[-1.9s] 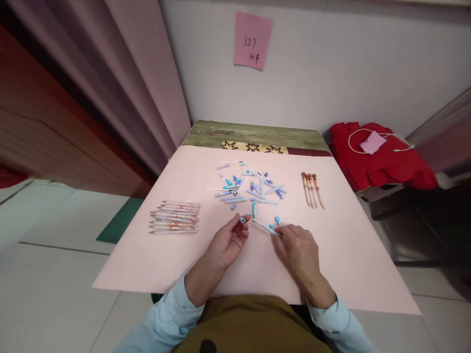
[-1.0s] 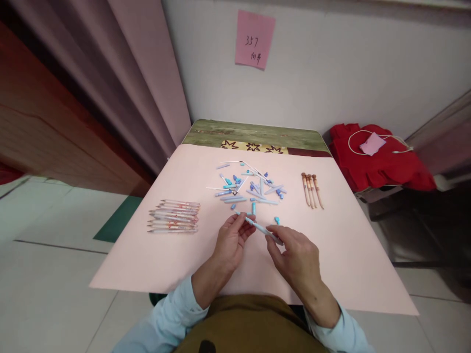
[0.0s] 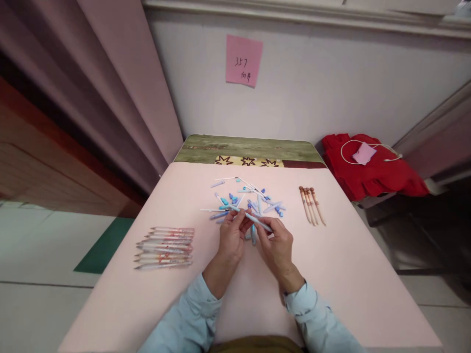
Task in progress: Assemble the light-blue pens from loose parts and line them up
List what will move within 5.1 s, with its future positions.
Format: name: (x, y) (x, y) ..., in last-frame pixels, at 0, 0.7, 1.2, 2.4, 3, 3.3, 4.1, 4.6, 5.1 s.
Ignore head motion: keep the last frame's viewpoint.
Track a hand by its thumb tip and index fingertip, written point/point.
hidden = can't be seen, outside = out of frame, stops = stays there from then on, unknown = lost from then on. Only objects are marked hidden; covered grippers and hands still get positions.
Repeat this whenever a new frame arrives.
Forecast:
light-blue pen barrel: (256, 221) (259, 222) (259, 223) (252, 224) (251, 220) (223, 228) (228, 228) (231, 228) (237, 226)
teal pen topper: (281, 244) (281, 244) (281, 244) (281, 244) (281, 244) (281, 244) (271, 234) (269, 231) (267, 230)
left hand: (246, 210)/(241, 211) (250, 213)/(245, 213) (250, 213)/(246, 213) (247, 213)/(244, 213) (245, 213)/(255, 215) (227, 218)/(229, 216) (231, 237)/(231, 230) (233, 231)/(234, 230) (240, 229)/(242, 228)
right hand: (259, 224)/(258, 220) (261, 226)/(263, 226) (261, 227)/(263, 225) (256, 229)/(253, 229) (255, 233)/(250, 238) (296, 219)/(286, 220) (270, 238)/(267, 233) (274, 238)/(271, 237) (285, 214)/(283, 215)

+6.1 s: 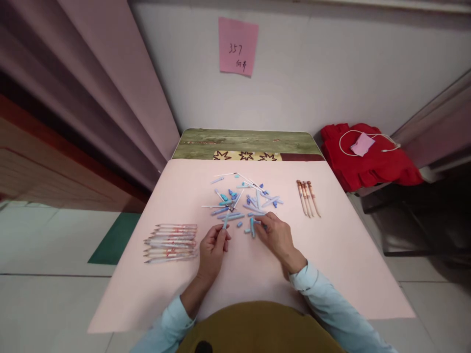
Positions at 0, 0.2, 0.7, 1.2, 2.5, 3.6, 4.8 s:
light-blue pen barrel: (224, 226) (226, 225) (225, 226) (232, 227) (241, 230) (248, 245) (248, 243)
small light-blue pen plug: (239, 225) hidden hidden hidden (262, 214) (260, 217) (257, 219)
left hand: (226, 230)/(228, 227) (226, 230)/(229, 227) (226, 236)/(226, 233) (236, 236)/(235, 234) (242, 239)/(244, 236) (249, 245)/(255, 238) (251, 236)/(249, 228)
right hand: (257, 223)/(254, 219) (242, 225)/(240, 225) (259, 218)/(259, 215) (275, 222)/(272, 219) (264, 214)/(263, 212) (264, 217)/(261, 209) (256, 228)/(255, 217)

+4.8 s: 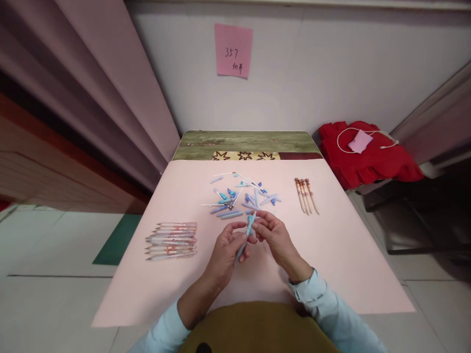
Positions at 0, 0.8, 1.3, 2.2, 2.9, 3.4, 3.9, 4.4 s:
light-blue pen barrel: (245, 238) (229, 234) (229, 235) (234, 246) (234, 243) (236, 241) (235, 242) (244, 232)
small light-blue pen plug: (254, 216) (256, 219) (256, 219) hidden (260, 207) (250, 212) (262, 207) (267, 203)
left hand: (248, 231)/(247, 224) (229, 225)/(235, 227) (229, 224)/(235, 226) (241, 232)/(241, 233) (239, 231)/(239, 231) (240, 229)/(241, 232) (239, 230)/(240, 232) (251, 217)/(251, 217)
right hand: (253, 224)/(253, 214) (270, 215)/(268, 214) (279, 217)/(278, 218) (264, 219)/(261, 216) (261, 207)/(261, 203) (252, 214)/(251, 208) (263, 209)/(264, 204) (268, 203)/(269, 200)

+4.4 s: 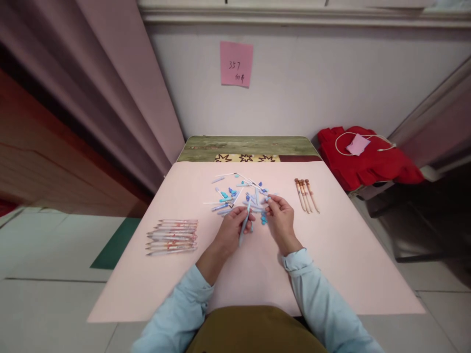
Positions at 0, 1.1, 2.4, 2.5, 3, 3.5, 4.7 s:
light-blue pen barrel: (244, 227) (247, 229) (234, 222) (235, 223) (244, 229) (246, 229) (234, 228)
small teal pen ring: hidden hidden hidden hidden (263, 207) (256, 209) (236, 210)
small light-blue pen plug: (266, 200) (255, 209) hidden hidden hidden hidden hidden
left hand: (250, 211)/(251, 212) (252, 220)/(253, 219) (233, 209)/(237, 210) (235, 209)/(239, 211) (249, 216)/(251, 220) (251, 218)/(254, 223) (235, 209)/(242, 212)
right hand: (268, 199)/(269, 196) (254, 214)/(253, 212) (265, 217)/(264, 215) (265, 222)/(262, 219) (263, 209)/(262, 206) (257, 210)/(254, 203) (281, 197)/(279, 195)

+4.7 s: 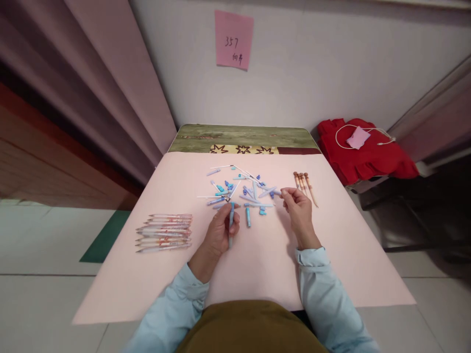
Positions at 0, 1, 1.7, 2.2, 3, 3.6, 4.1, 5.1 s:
light-blue pen barrel: (231, 225) (240, 228) (243, 227) (244, 227) (244, 226) (250, 227) (258, 221) (317, 186)
teal pen topper: (263, 212) (261, 207) (258, 207) (253, 210) (252, 210) (250, 200) (255, 199) (313, 173)
small teal pen ring: (233, 206) (247, 210) (249, 210) hidden hidden hidden hidden hidden
left hand: (232, 205)/(240, 208) (245, 212)/(251, 217) (250, 215)/(255, 219) (252, 214)/(256, 220) (250, 213)/(255, 219) (250, 213)/(260, 216) (261, 217)/(267, 215) (240, 232)/(241, 230)
right hand: (280, 192)/(279, 190) (263, 205)/(261, 204) (260, 207)/(257, 203) (256, 211)/(254, 208) (257, 208)/(252, 205) (271, 210)/(267, 209) (258, 236)/(259, 237) (321, 193)/(320, 196)

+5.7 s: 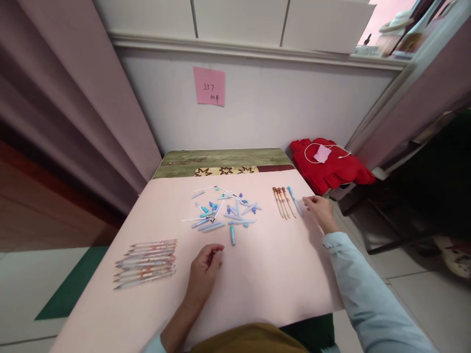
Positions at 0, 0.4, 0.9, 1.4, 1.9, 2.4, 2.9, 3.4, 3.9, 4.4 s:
left hand: (222, 253)/(223, 251) (211, 207)/(209, 203) (204, 213)/(202, 211) (203, 213)/(200, 211) (200, 214)/(196, 209) (193, 214)/(192, 209) (199, 216)/(199, 211) (194, 214)/(193, 210) (187, 212)/(186, 212) (190, 211)/(189, 212)
right hand: (305, 199)/(306, 204) (314, 206)/(313, 209) (315, 210)/(313, 213) (308, 212)/(307, 213) (299, 211)/(301, 214) (300, 212)/(302, 214) (310, 211)/(309, 212) (272, 212)/(271, 212) (236, 217)/(235, 219) (236, 214)/(236, 214)

